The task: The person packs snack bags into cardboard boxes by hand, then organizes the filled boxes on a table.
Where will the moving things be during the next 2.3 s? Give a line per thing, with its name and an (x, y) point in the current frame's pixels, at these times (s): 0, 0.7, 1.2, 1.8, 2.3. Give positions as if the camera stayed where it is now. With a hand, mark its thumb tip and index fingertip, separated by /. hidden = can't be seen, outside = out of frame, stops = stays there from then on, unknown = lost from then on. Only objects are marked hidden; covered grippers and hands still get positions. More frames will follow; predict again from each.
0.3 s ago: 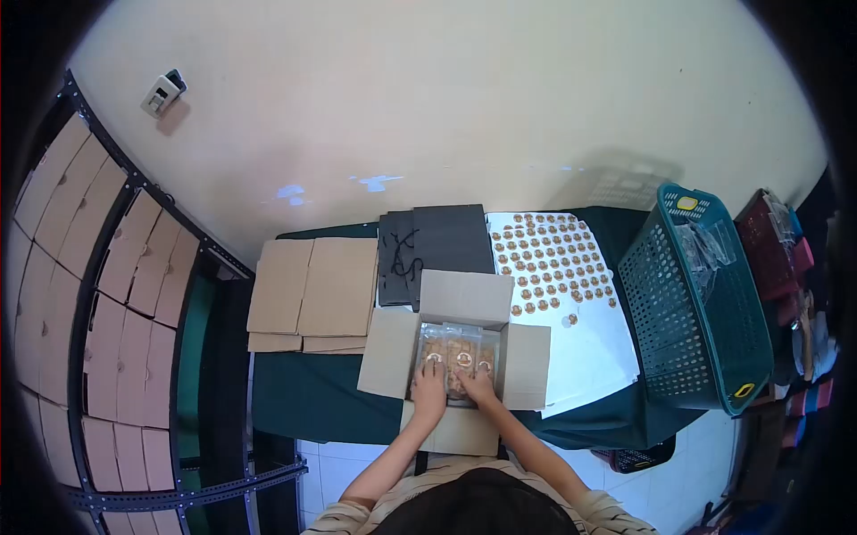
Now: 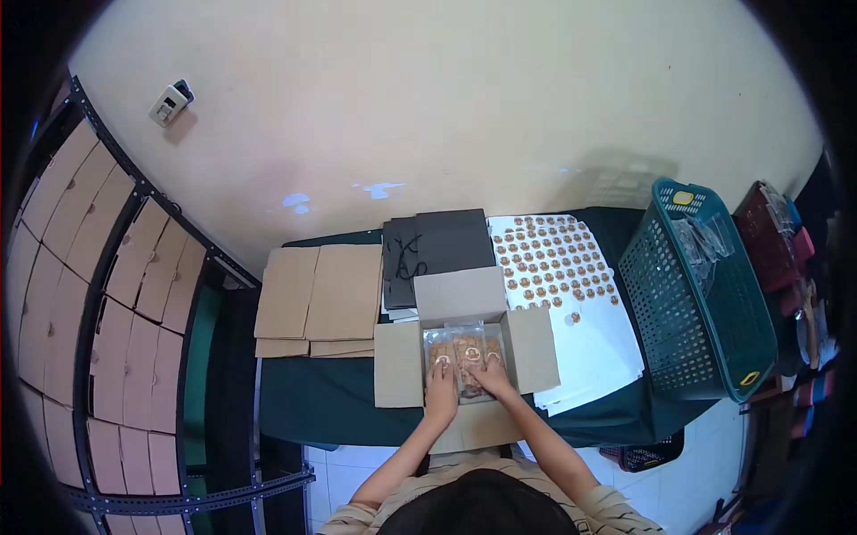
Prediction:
bunch of clear bags of brown snacks: (463, 357) (464, 360) (467, 354) (467, 359) (494, 357)
left hand: (451, 382)/(449, 365) (452, 388)/(447, 369) (465, 374)/(460, 362) (465, 369)/(460, 358) (525, 341)/(520, 330)
right hand: (466, 366)/(488, 358) (461, 378)/(482, 354) (463, 385)/(468, 365) (615, 357)/(609, 362) (761, 337)/(758, 340)

